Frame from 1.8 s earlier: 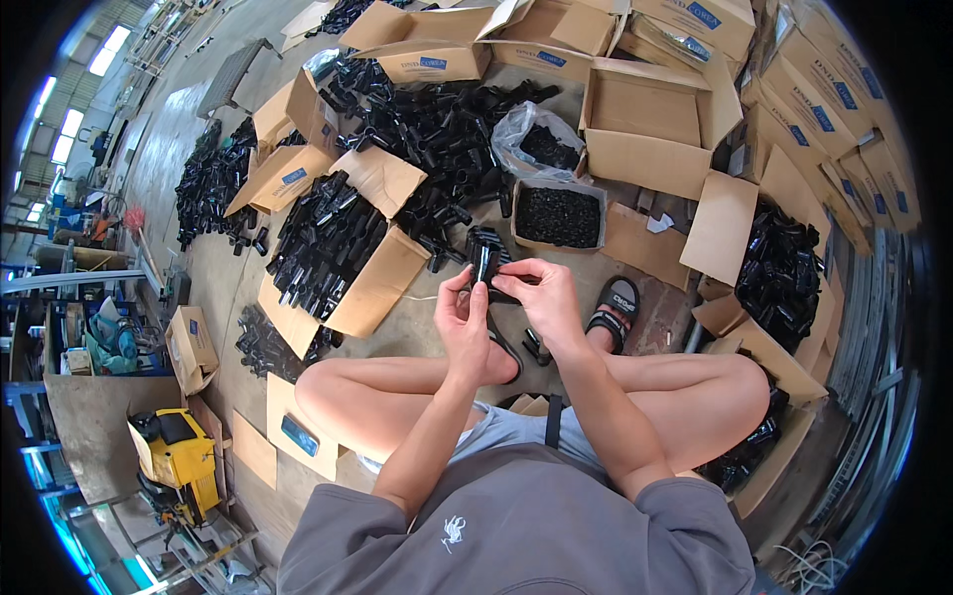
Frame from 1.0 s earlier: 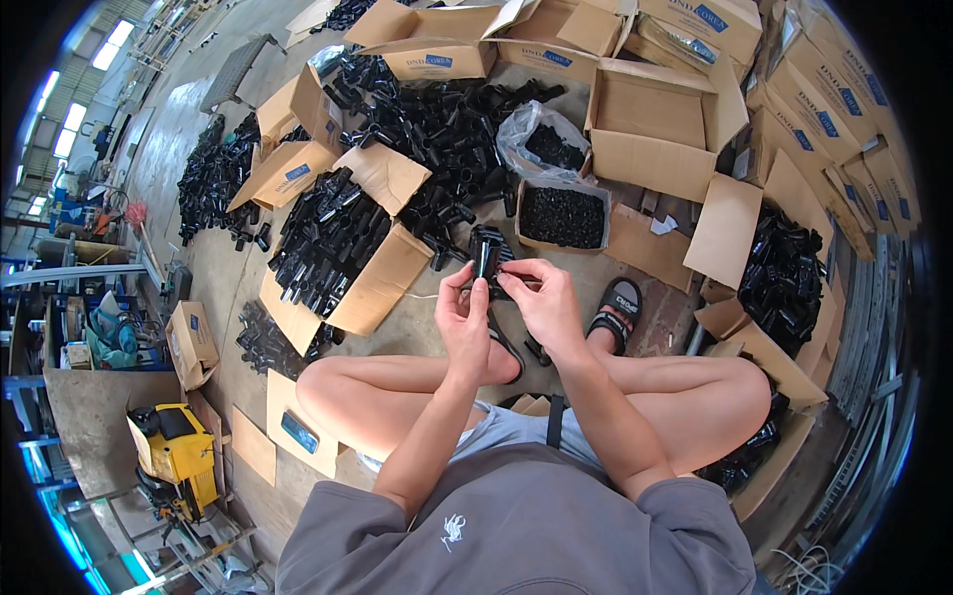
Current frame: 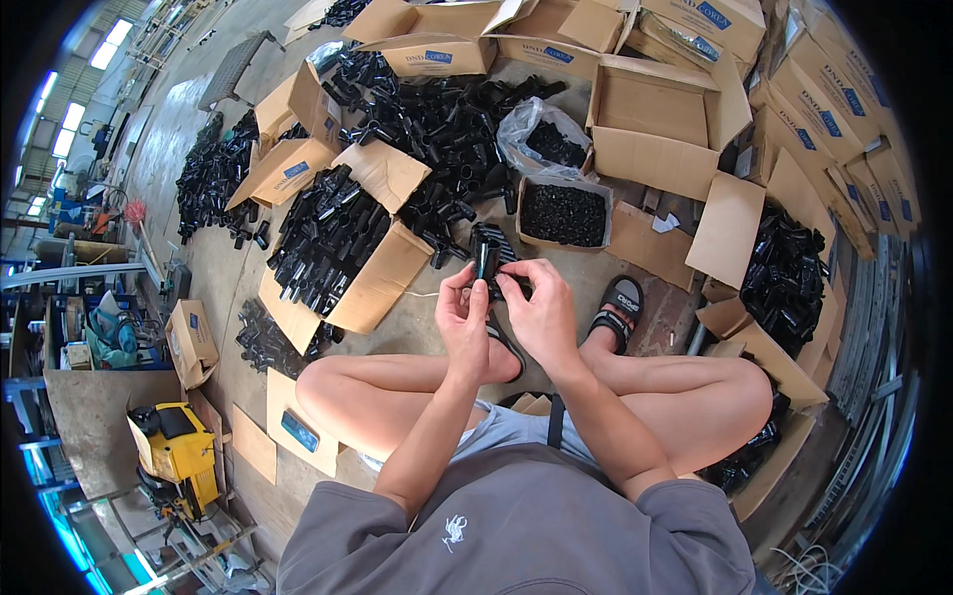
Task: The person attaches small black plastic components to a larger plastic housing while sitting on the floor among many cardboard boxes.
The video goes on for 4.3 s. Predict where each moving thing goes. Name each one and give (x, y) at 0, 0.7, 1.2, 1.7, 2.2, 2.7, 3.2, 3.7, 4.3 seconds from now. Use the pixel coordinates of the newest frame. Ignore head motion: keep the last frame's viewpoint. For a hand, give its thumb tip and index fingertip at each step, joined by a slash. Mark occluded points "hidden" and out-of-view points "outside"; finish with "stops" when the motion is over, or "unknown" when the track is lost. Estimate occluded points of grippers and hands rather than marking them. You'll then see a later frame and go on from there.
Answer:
black pipe joint assembly: (485, 263) (487, 264) (487, 265) (487, 263) (491, 267) (494, 272) (477, 291) (480, 272) (485, 265)
left hand: (478, 284)/(474, 270) (480, 285)/(476, 271) (481, 284)/(474, 268) (480, 284)/(474, 268) (480, 284)/(475, 270) (480, 278)/(476, 263) (468, 293)/(474, 279) (473, 276)/(475, 265) (478, 263)/(476, 245)
right hand: (507, 278)/(510, 271) (506, 277)/(512, 274) (506, 276)/(512, 270) (504, 275)/(509, 267) (504, 276)/(507, 265) (499, 291)/(507, 278) (489, 302)/(493, 288) (489, 283)/(492, 267) (558, 151)/(553, 145)

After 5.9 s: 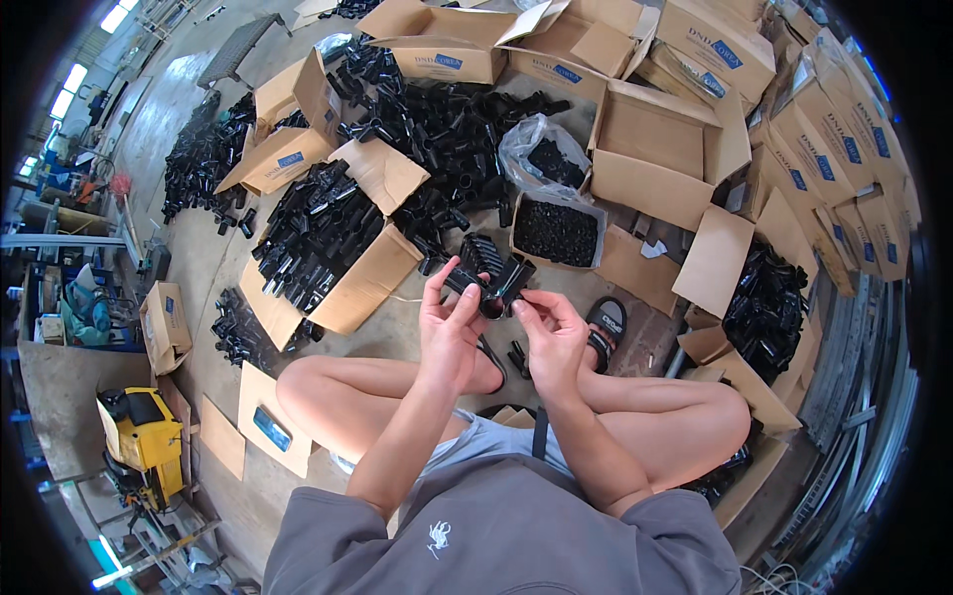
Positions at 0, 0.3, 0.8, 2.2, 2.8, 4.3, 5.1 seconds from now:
black pipe joint assembly: (490, 287) (506, 292) (503, 312) (482, 321) (491, 297) stops
small black bolt: hidden hidden hidden (556, 247) (504, 288) (500, 300) (502, 299)
left hand: (472, 289)/(457, 261) (496, 304)/(474, 266) (483, 293)/(500, 289) (461, 317)/(468, 311) (473, 295)/(473, 283) (487, 306)/(480, 287) (486, 305)/(478, 286)
right hand: (518, 305)/(523, 295) (532, 303)/(529, 293) (517, 308)/(511, 298) (560, 243)/(560, 243) (513, 295)/(510, 288) (506, 301)/(504, 300) (506, 302)/(504, 295)

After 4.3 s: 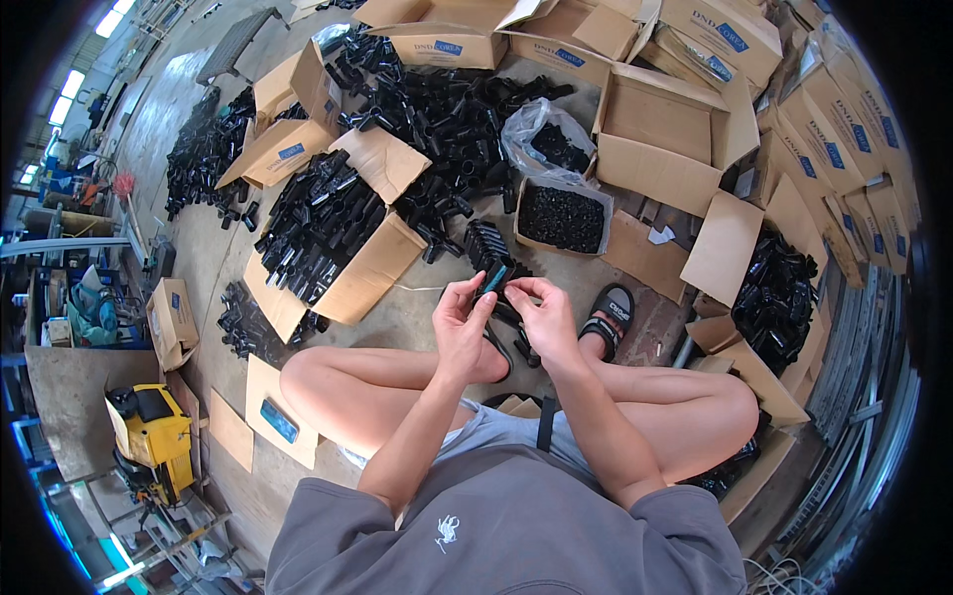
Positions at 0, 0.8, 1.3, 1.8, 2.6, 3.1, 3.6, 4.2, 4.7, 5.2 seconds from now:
black pipe joint assembly: (494, 286) (495, 282) (494, 281) (495, 280) (495, 281) (498, 281) (522, 294) (741, 348) hidden hidden
left hand: (490, 295)/(482, 276) (489, 294)/(481, 274) (487, 294)/(479, 275) (488, 295)/(481, 275) (489, 296)/(480, 275) (491, 296)/(484, 276) (515, 299)/(509, 275) (591, 306)/(590, 286) (529, 344)/(530, 339) (527, 354)/(523, 342)
right hand: (509, 289)/(508, 288) (510, 290)/(507, 284) (506, 294)/(507, 286) (504, 292)/(507, 284) (507, 292)/(506, 284) (509, 293)/(506, 285) (540, 280)/(525, 270) (757, 333)/(745, 333) (748, 421)/(752, 428) (783, 316)/(789, 306)

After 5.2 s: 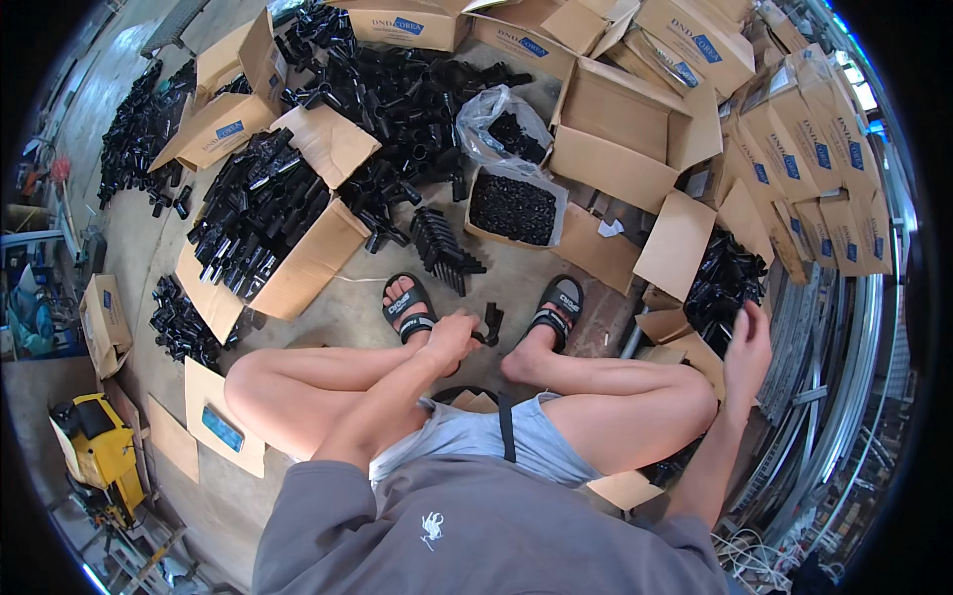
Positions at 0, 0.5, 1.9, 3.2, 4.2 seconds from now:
black pipe joint assembly: (487, 326) (488, 331) (480, 288) (431, 258) (446, 247)
left hand: (476, 347)/(472, 334) (483, 333)/(482, 327) (474, 316)/(478, 312) (427, 293)/(427, 270) (443, 273)/(442, 253)
right hand: (741, 314)/(745, 304) (498, 267)/(502, 260) (504, 294)/(505, 285) (540, 165)/(531, 162) (530, 128)/(533, 126)

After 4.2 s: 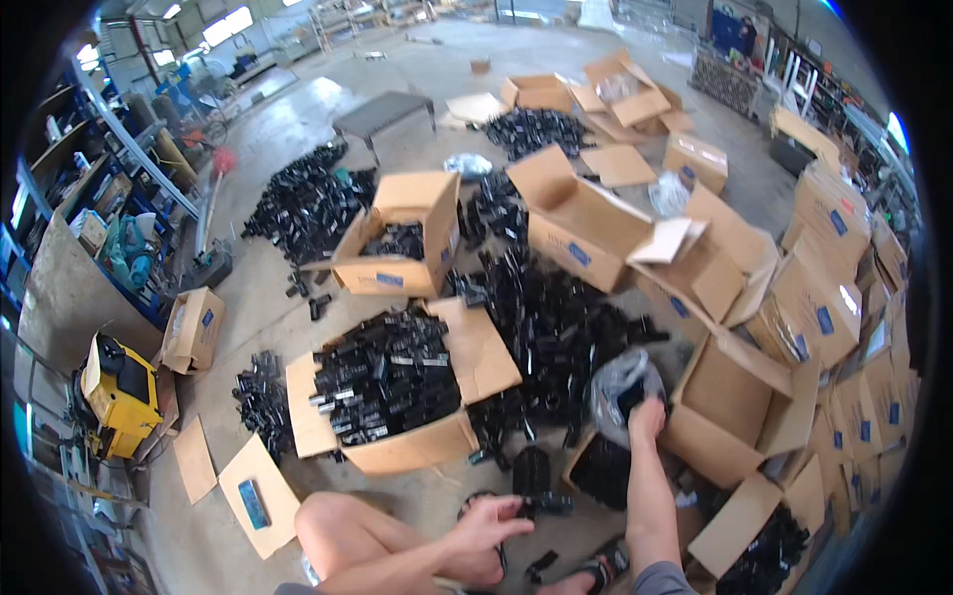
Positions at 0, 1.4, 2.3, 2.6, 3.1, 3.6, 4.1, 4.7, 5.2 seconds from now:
black pipe joint assembly: (542, 503) (524, 551) (533, 564) (531, 564) (540, 555) (518, 544) (513, 537) (555, 548) (552, 551)
left hand: (530, 525)/(537, 507) (516, 568)/(516, 540) (527, 583)/(540, 540) (523, 565)/(536, 542) (523, 549)/(536, 536) (500, 543)/(514, 528) (497, 541)/(510, 520) (544, 553)/(546, 527) (543, 557)/(547, 531)
right hand: (651, 399)/(653, 396) (561, 560)/(567, 556) (550, 572)/(557, 541) (550, 564)/(560, 532) (617, 478)/(621, 473) (620, 478)/(617, 480) (617, 486)/(618, 482) (595, 552)/(593, 539) (583, 564)/(585, 554)

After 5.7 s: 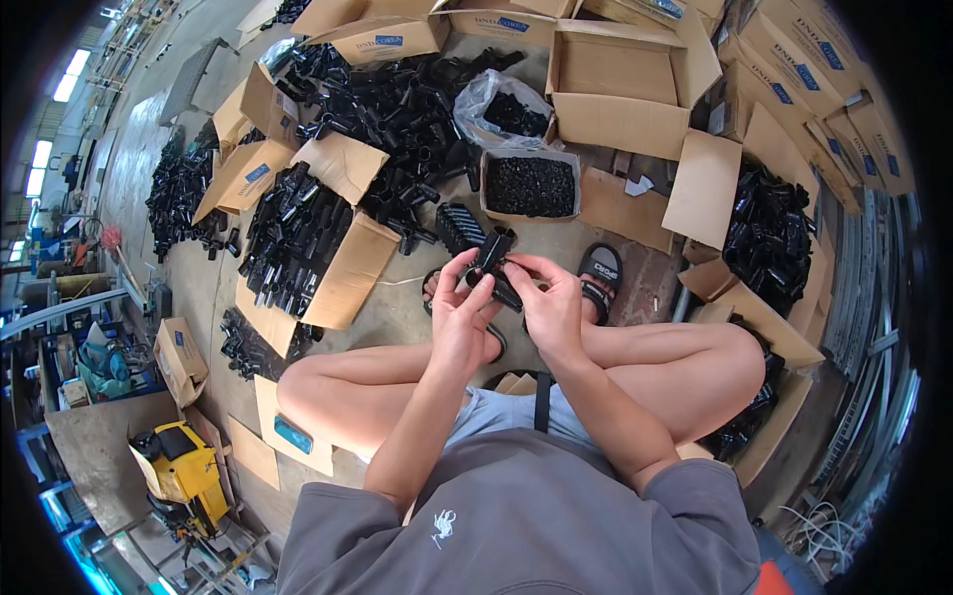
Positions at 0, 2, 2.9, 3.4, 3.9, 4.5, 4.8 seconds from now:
black pipe joint assembly: (494, 266) (490, 261) (487, 260) (487, 261) (463, 266) (460, 260) (458, 259)
left hand: (485, 280)/(473, 253) (492, 282)/(476, 253) (489, 282)/(474, 252) (486, 282)/(471, 252) (459, 274)/(447, 254) (452, 266)/(443, 256) (441, 264)/(440, 258)
right hand: (510, 268)/(508, 260) (509, 268)/(511, 266) (504, 269)/(508, 258) (503, 268)/(506, 259) (529, 163)/(531, 164) (516, 129)/(515, 120) (506, 118)/(509, 113)

